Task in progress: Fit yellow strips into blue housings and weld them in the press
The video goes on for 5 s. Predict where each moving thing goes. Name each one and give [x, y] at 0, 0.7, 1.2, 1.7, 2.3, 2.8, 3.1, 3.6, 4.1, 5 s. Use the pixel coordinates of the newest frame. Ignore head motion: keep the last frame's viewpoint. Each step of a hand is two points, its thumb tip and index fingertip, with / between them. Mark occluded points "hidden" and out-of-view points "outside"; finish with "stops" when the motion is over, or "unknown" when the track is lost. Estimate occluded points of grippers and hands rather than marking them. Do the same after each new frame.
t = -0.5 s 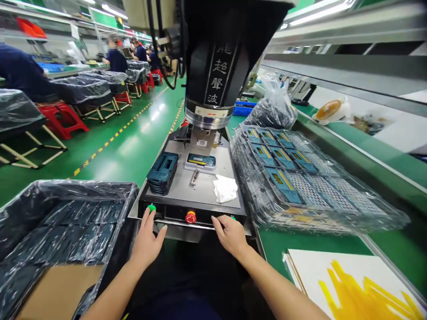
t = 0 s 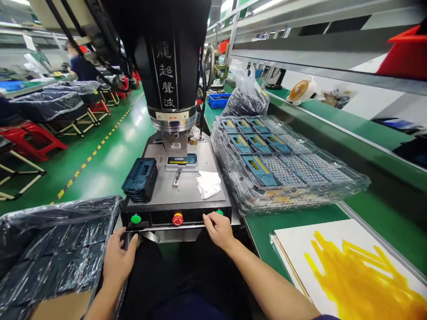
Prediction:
blue housing with yellow strip: [181, 160] [181, 160] [181, 160] [183, 158] [181, 157] [173, 197] [169, 257] [172, 263] [172, 256] [211, 184]
left hand: [135, 234]/[125, 227] [115, 253]/[101, 255] [117, 254]/[110, 252] [116, 256]/[111, 253] [117, 256]/[111, 253] [112, 252]/[109, 246] [149, 241]/[151, 233] [160, 250]/[160, 249] [171, 252]/[155, 231] [144, 240]/[144, 237]
right hand: [204, 215]/[206, 224] [204, 216]/[207, 227] [201, 203]/[203, 208] [186, 164]/[192, 160] [180, 161]/[186, 163] [175, 202]/[181, 204] [161, 240]/[170, 248] [171, 253]/[170, 251] [172, 244]/[170, 246] [220, 210]/[225, 182]

